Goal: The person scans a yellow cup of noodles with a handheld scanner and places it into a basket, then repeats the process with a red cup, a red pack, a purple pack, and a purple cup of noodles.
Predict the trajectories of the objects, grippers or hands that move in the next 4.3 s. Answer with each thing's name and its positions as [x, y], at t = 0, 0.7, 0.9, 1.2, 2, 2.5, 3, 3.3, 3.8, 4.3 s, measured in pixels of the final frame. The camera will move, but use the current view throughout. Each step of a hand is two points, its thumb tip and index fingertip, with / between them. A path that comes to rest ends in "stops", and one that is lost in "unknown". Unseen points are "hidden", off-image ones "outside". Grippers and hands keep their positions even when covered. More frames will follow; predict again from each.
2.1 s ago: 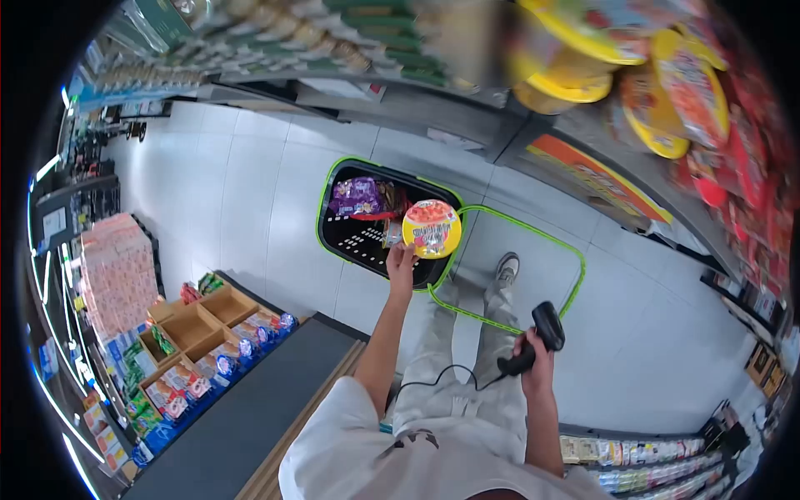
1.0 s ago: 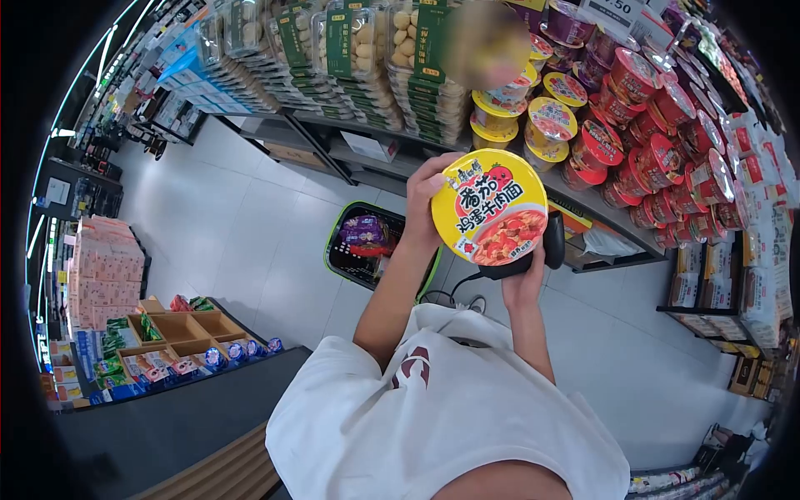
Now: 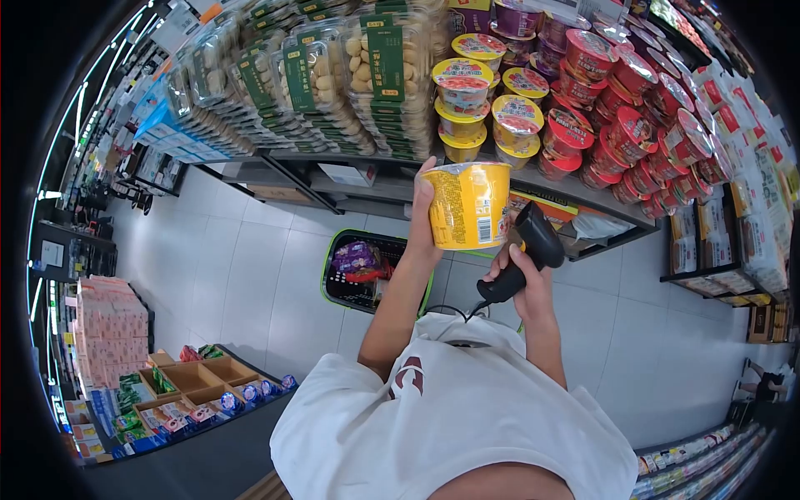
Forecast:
yellow noodle cup: [469, 205] [465, 205] [490, 199] [512, 191] [528, 62] stops
yellow noodle cup: [383, 289] [383, 289] [383, 289] [383, 289] [383, 289] [383, 289] [384, 289] [389, 293] [404, 269] [474, 233]
black handheld barcode scanner: [532, 244] [534, 240] [551, 243] [577, 243] [605, 301] [491, 269] [443, 309] [434, 309] [448, 256] [532, 224]
left hand: [426, 182]/[435, 161] [385, 178]/[428, 144] [457, 175]/[469, 163] [491, 163]/[513, 170] [528, 68]/[523, 81] [386, 297]/[390, 300] [371, 284]/[387, 294] [374, 290]/[387, 291] [363, 251]/[371, 244] [424, 216]/[439, 205]
right hand: [513, 249]/[510, 230] [520, 239]/[513, 228] [537, 238]/[532, 225] [565, 237]/[565, 222] [598, 291]/[597, 286] [479, 273]/[479, 274] [436, 312]/[438, 315] [428, 313]/[430, 316] [438, 258]/[442, 259] [514, 233]/[508, 224]

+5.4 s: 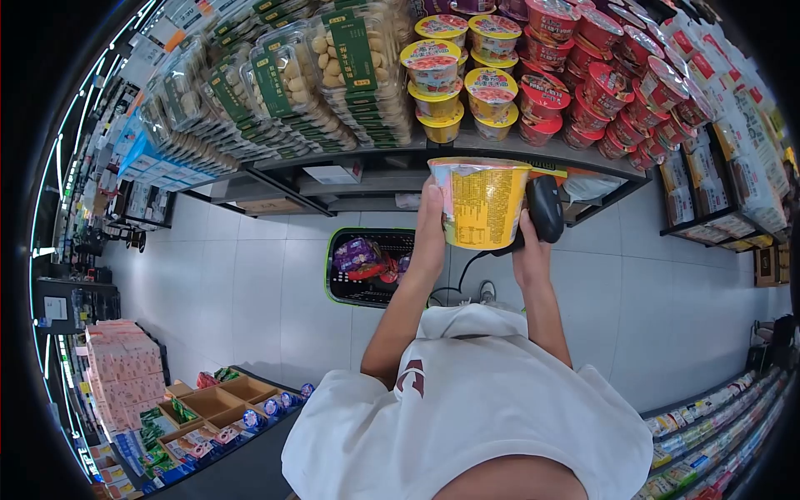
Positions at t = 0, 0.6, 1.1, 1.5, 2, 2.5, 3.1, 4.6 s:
yellow noodle cup: [480, 204] [472, 193] [487, 183] [477, 186] [472, 182] [474, 190] [463, 195] [465, 180]
black handheld barcode scanner: [544, 210] [553, 213] [554, 206] [548, 214] [550, 215] [573, 206] [535, 230] [537, 221]
left hand: [429, 187]/[447, 173] [445, 207]/[436, 171] [463, 200]/[451, 166] [423, 203]/[455, 181] [466, 219]/[428, 157] [447, 212]/[446, 173] [402, 175]/[438, 159] [414, 160]/[445, 149]
right hand: [521, 214]/[523, 198] [524, 214]/[529, 192] [527, 207]/[533, 191] [522, 215]/[527, 197] [524, 215]/[528, 202] [548, 210]/[546, 199] [501, 237]/[513, 204] [503, 219]/[512, 195]

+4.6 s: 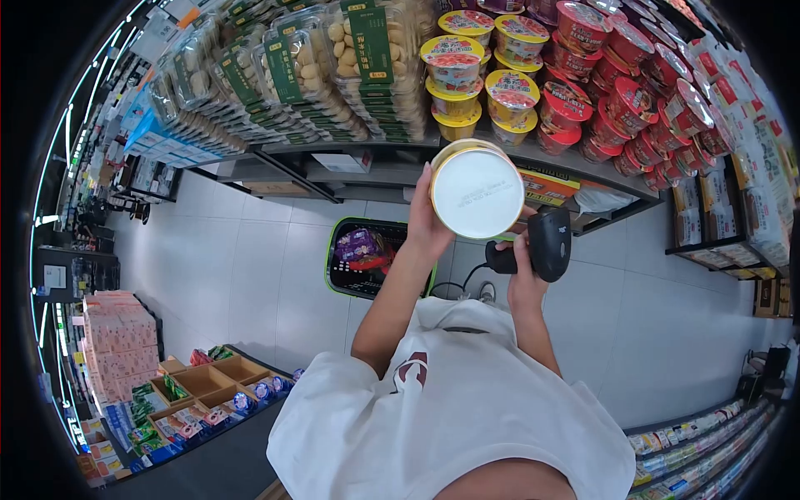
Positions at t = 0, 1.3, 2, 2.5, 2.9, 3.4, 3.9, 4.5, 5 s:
yellow noodle cup: [476, 189] [471, 223] [464, 149] [524, 61] [518, 70] stops
black handheld barcode scanner: [548, 244] [564, 214] [561, 242] [588, 278] [591, 285] [529, 291] [551, 308] [522, 301] [465, 295]
left hand: [425, 165]/[459, 156] [435, 236]/[471, 209] [445, 173]/[431, 131] [555, 83]/[542, 64] [533, 133]/[524, 105] [390, 330]/[387, 336] [432, 287]/[430, 287] [394, 278]/[396, 282] [391, 272]/[393, 273]
right hand: [513, 237]/[525, 213] [535, 219]/[538, 193] [542, 243]/[543, 226] [574, 274]/[573, 264] [580, 277]/[578, 273] [516, 284]/[514, 285] [538, 304]/[536, 304] [515, 301]/[514, 303] [459, 299]/[461, 301]

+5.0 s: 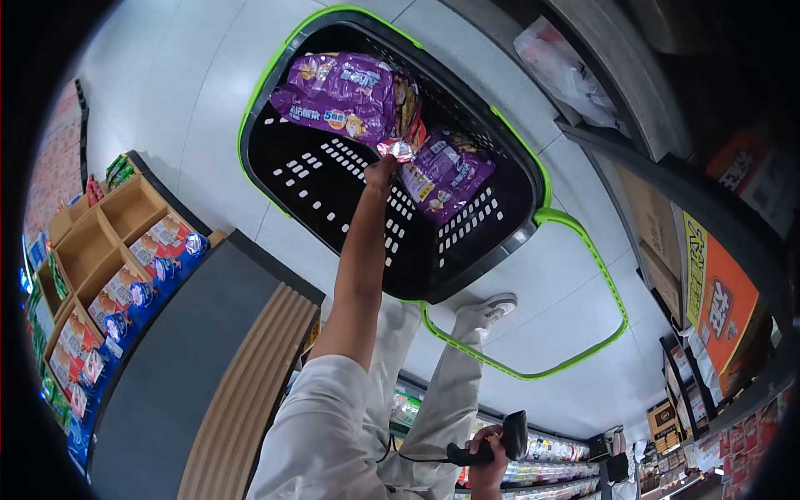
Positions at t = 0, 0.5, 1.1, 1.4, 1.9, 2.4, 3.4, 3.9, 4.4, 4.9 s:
red noodle cup: [400, 146] [396, 146] [371, 179] outside hidden hidden hidden hidden hidden hidden
black handheld barcode scanner: [508, 439] [506, 439] [529, 486] outside hidden hidden hidden hidden hidden hidden
left hand: [390, 153]/[393, 158] [383, 154]/[384, 159] [350, 172]/[343, 185] [404, 495]/[400, 487] unknown
right hand: [494, 440]/[493, 432] [491, 441]/[489, 431] [514, 487]/[512, 476] outside unknown

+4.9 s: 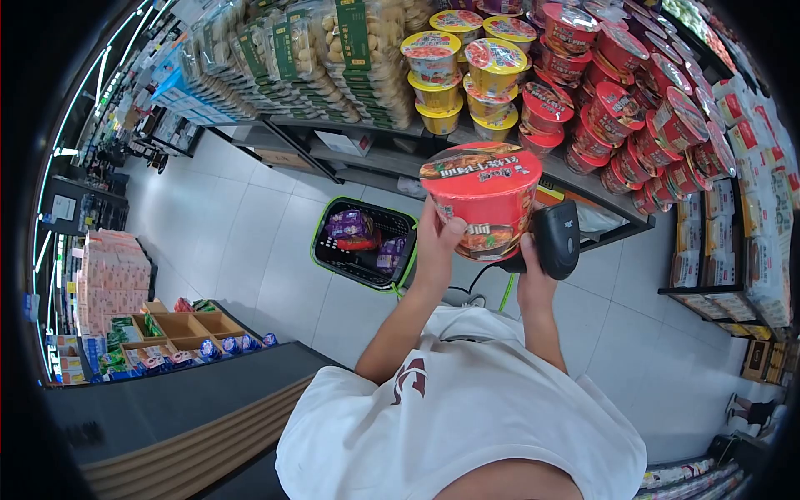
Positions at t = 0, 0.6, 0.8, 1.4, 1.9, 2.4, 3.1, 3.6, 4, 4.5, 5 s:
red noodle cup: [482, 200] [479, 202] [475, 206] [488, 201] [484, 204] [485, 205] [487, 226] [470, 216] [444, 189] [529, 138] [559, 84]
black handheld barcode scanner: [555, 240] [556, 236] [560, 237] [561, 235] [558, 239] [559, 237] [556, 224] [560, 250] [496, 279] [531, 277] [555, 296]
left hand: [446, 207]/[449, 179] [433, 195]/[445, 175] [428, 206]/[450, 184] [434, 195]/[443, 170] [424, 177]/[445, 178] [425, 181]/[449, 179] [423, 188]/[469, 186] [433, 190]/[443, 174] [442, 183]/[404, 150] [534, 128]/[502, 109] [553, 130]/[524, 109]
right hand: [519, 234]/[535, 208] [534, 231]/[533, 204] [534, 235]/[532, 206] [533, 231]/[538, 203] [526, 245]/[526, 218] [529, 237]/[538, 207] [532, 225]/[532, 207] [530, 259]/[534, 249] [497, 301]/[501, 272] [527, 302]/[532, 268] [542, 319]/[552, 300]

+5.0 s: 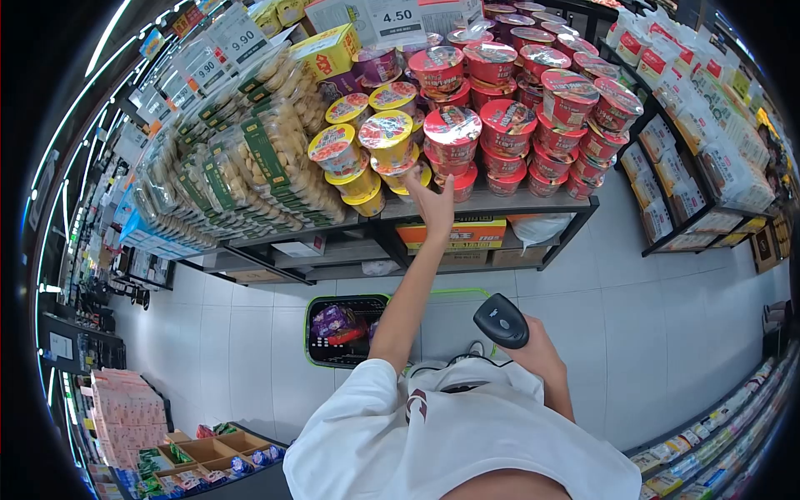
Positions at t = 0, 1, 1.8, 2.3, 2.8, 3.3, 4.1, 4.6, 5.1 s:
black handheld barcode scanner: [501, 321] [498, 378] [631, 374] [661, 303] [689, 228] [695, 180] [667, 115] [626, 65] [599, 31]
black and green shopping basket: [349, 330] [349, 330] [379, 329] [428, 342] [478, 327] [543, 298] [641, 241] [644, 187] [615, 152]
left hand: [450, 176]/[419, 169] [468, 388]/[464, 387] [509, 346]/[500, 356] [548, 373]/[541, 383] [585, 292]/[585, 304] [620, 275]/[623, 289] [686, 255]/[688, 262] [637, 159]/[641, 163] [585, 99]/[587, 102]
right hand: [497, 346]/[500, 326] [490, 394]/[496, 386] [624, 385]/[627, 386] [662, 316]/[662, 311] [695, 238]/[690, 230] [699, 188]/[698, 187] [674, 121]/[672, 120] [633, 69]/[629, 69] [606, 34]/[604, 34]

